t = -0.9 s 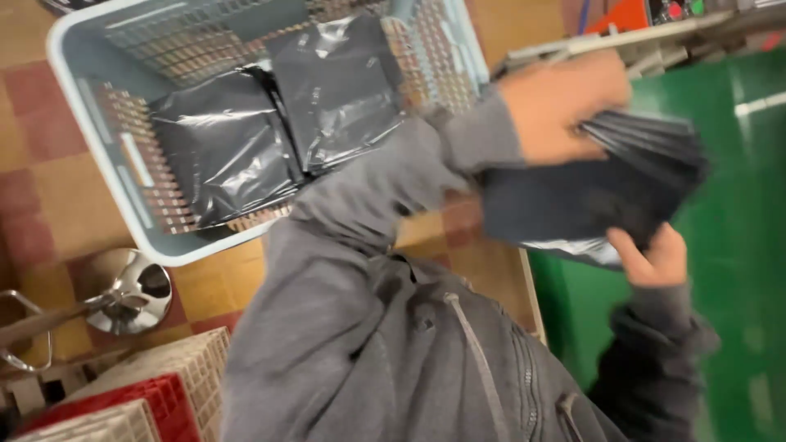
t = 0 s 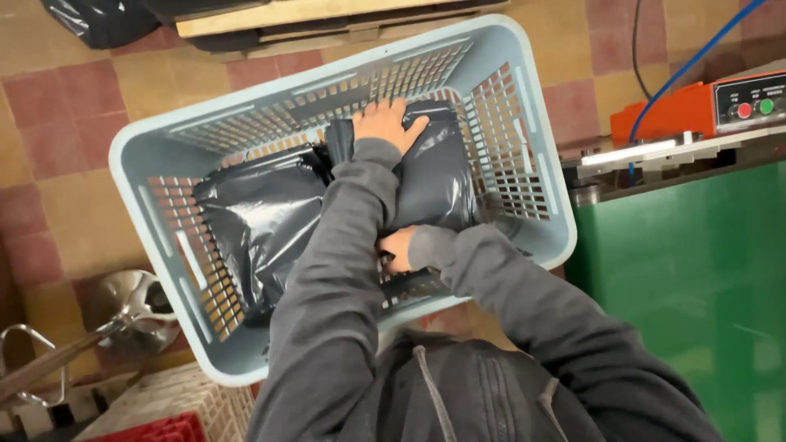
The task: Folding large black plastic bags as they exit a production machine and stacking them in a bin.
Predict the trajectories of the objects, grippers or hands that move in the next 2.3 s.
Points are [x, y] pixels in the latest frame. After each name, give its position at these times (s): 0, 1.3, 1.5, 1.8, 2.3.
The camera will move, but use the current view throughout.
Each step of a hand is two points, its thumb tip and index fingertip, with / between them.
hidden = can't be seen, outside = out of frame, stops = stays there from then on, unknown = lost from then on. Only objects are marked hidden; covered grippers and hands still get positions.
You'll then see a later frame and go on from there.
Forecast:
folded bundle of black plastic bags: [415, 174] [472, 201] stops
left hand: [427, 122]/[399, 116] [648, 348]/[614, 353] [638, 342]/[612, 347] [627, 310]/[613, 311] [610, 286]/[599, 294]
right hand: [385, 271]/[391, 261] outside outside outside outside

